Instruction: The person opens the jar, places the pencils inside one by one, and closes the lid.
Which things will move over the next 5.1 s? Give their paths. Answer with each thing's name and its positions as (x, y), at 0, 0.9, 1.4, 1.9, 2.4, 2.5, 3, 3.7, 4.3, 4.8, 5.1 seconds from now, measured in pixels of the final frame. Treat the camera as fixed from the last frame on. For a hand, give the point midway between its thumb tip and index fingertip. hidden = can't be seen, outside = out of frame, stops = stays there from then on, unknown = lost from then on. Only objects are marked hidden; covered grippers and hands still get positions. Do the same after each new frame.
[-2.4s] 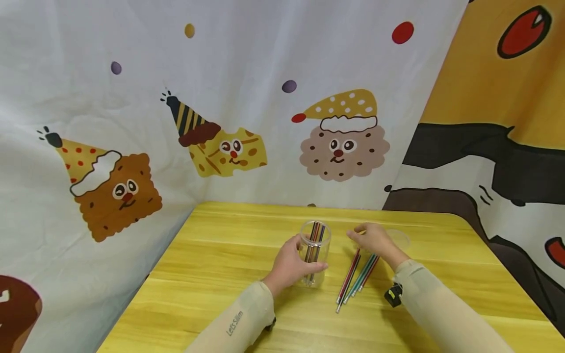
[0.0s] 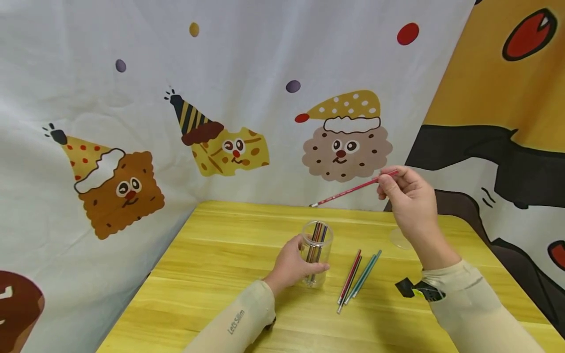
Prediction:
red pencil with white lettering: (346, 192) (312, 257) (314, 258) (315, 258) (315, 258) (316, 258) (319, 255) hidden hidden hidden hidden
blue pencil: (366, 275) (366, 275) (366, 275) (366, 275) (366, 275) (366, 275) (366, 275) (366, 275) (366, 275) (401, 276) (402, 284)
right hand: (379, 179) (319, 238) (318, 239) (318, 243) (318, 244) (317, 244) (317, 244) (358, 225) (382, 252) (398, 260) (394, 251)

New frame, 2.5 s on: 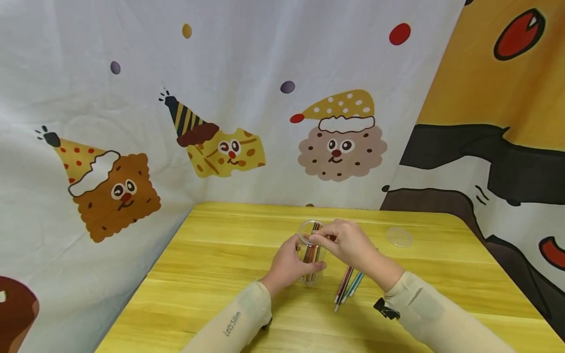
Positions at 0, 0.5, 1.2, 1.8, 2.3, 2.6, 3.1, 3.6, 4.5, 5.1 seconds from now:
blue pencil: (357, 282) (357, 282) (357, 282) (357, 282) (393, 274) (394, 282) (355, 195) (323, 225) (310, 258) (311, 257)
right hand: (313, 243) (312, 243) (353, 224) (378, 251) (393, 258) (390, 249) (388, 176) (347, 207) (318, 236) (318, 240)

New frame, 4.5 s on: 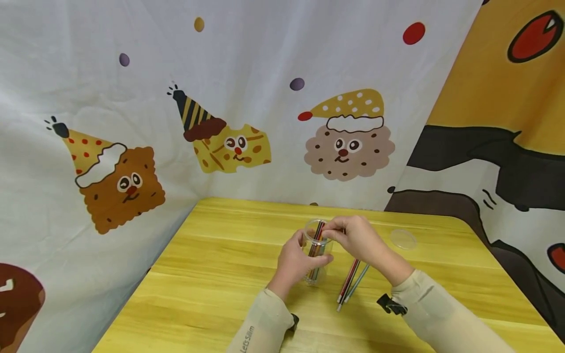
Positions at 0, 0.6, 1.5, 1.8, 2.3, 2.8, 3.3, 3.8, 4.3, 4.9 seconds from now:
teal pencil: (358, 281) (358, 281) (358, 281) (358, 281) (358, 281) (358, 281) (362, 278) (366, 278) (360, 250) (349, 198)
right hand: (325, 236) (324, 239) (323, 235) (337, 220) (375, 230) (380, 253) stops

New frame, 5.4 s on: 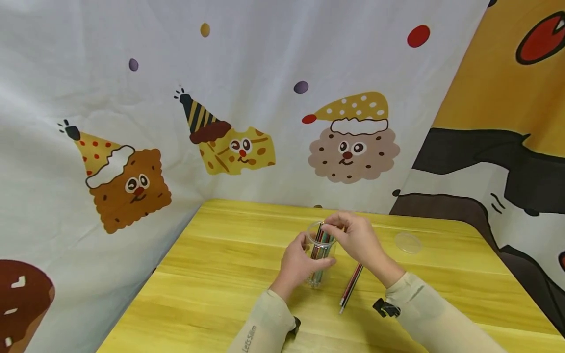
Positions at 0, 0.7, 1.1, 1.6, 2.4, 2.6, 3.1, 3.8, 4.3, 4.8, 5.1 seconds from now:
right hand: (325, 227) (325, 237) (326, 237) (326, 237) (327, 232) (327, 230) (354, 236) (368, 262) (368, 268) (363, 266) (356, 269)

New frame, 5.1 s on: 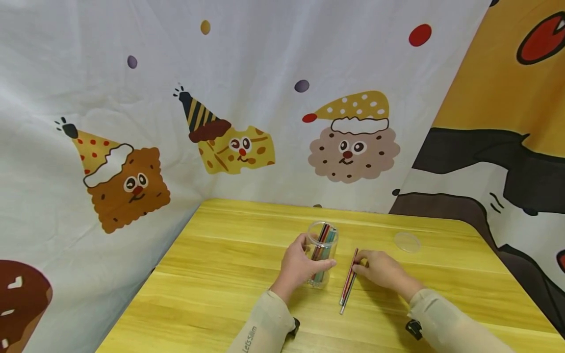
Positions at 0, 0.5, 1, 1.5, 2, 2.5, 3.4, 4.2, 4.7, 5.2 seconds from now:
black pencil: (350, 284) (377, 294) (398, 291) (369, 213) (321, 227) (315, 254) (314, 255) (313, 252) hidden hidden
right hand: (356, 268) (372, 271) (378, 266) (376, 192) (331, 207) (317, 228) (314, 234) (322, 225) (330, 220) (334, 225)

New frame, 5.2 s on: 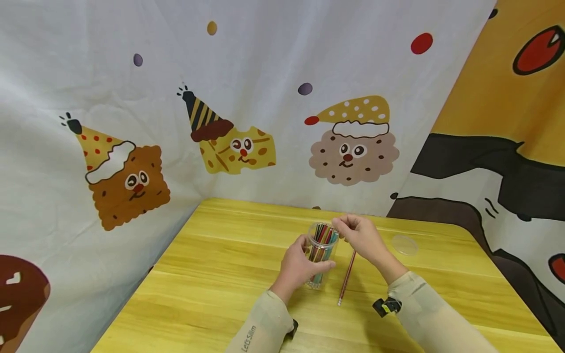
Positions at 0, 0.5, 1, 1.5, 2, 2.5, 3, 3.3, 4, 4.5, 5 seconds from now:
red and black striped pencil: (348, 277) (348, 277) (348, 278) (348, 278) (353, 276) (363, 277) (357, 185) (337, 227) (323, 258) hidden hidden
right hand: (335, 226) (336, 232) (334, 238) (337, 240) (353, 248) (348, 244) (384, 171) (350, 201) (321, 239) (371, 207) (382, 230)

